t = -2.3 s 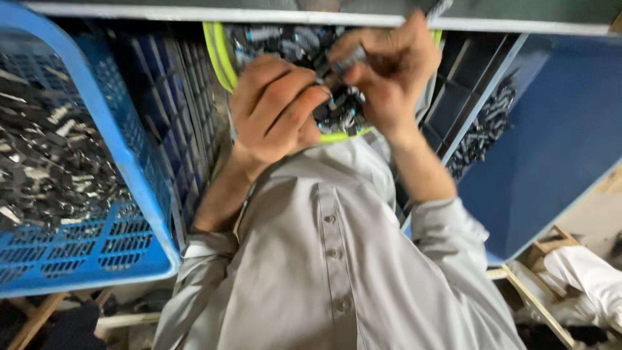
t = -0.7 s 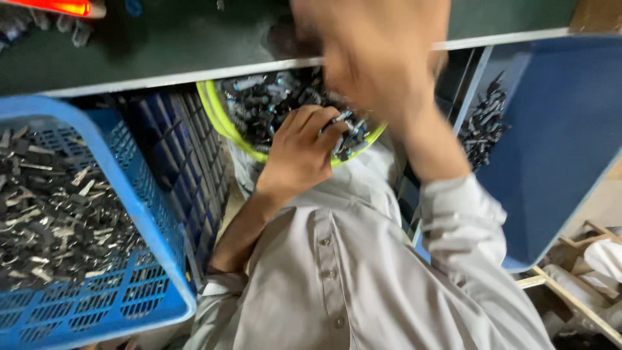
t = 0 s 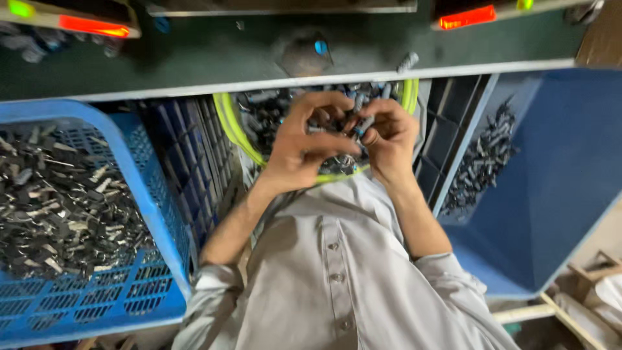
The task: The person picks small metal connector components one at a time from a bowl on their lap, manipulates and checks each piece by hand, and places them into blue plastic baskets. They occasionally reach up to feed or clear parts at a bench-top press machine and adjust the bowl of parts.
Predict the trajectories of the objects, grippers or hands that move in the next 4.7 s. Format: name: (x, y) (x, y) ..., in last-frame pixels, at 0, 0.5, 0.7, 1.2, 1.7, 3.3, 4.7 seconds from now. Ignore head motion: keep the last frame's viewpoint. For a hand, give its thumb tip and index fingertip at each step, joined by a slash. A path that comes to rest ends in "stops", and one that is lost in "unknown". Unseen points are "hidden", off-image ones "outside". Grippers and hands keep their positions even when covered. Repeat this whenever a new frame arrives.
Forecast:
grey and blue connector: (363, 126) (340, 121) (343, 60) hidden hidden hidden hidden
black metal clip: hidden (297, 138) (280, 121) hidden hidden hidden hidden
left hand: (335, 160)/(350, 145) (318, 133)/(313, 124) (278, 124)/(280, 119) (257, 141)/(268, 140) (292, 131)/(285, 117) outside/(364, 337) outside/(314, 331)
right hand: (357, 134)/(360, 114) (352, 113)/(371, 107) (352, 48)/(370, 34) (326, 53)/(314, 41) (329, 115)/(335, 103) unknown

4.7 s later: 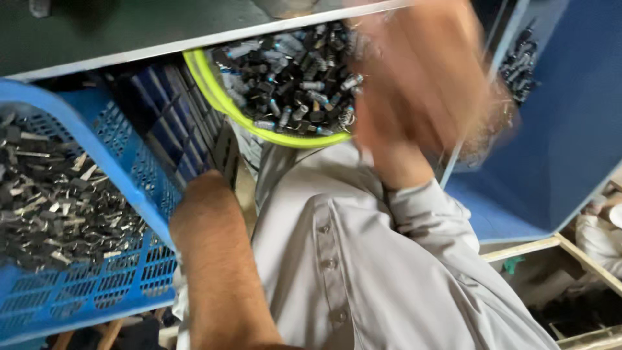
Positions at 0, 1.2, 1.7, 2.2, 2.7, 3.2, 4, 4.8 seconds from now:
grey and blue connector: hidden hidden (364, 107) (356, 77) hidden hidden hidden hidden
grey and blue connector: hidden hidden hidden hidden hidden hidden (315, 47) outside
black metal clip: hidden hidden (327, 113) (323, 145) hidden hidden hidden hidden
left hand: outside/(340, 325) (271, 162)/(286, 139) (350, 112)/(342, 94) (317, 144)/(312, 128) (267, 108)/(263, 99) (222, 91)/(204, 84) (88, 215)/(84, 198) (216, 42)/(205, 35)
right hand: (324, 53)/(349, 16) (362, 113)/(360, 88) (363, 108)/(390, 92) (349, 90)/(361, 64) outside (253, 89)/(248, 64) (314, 48)/(330, 25) outside

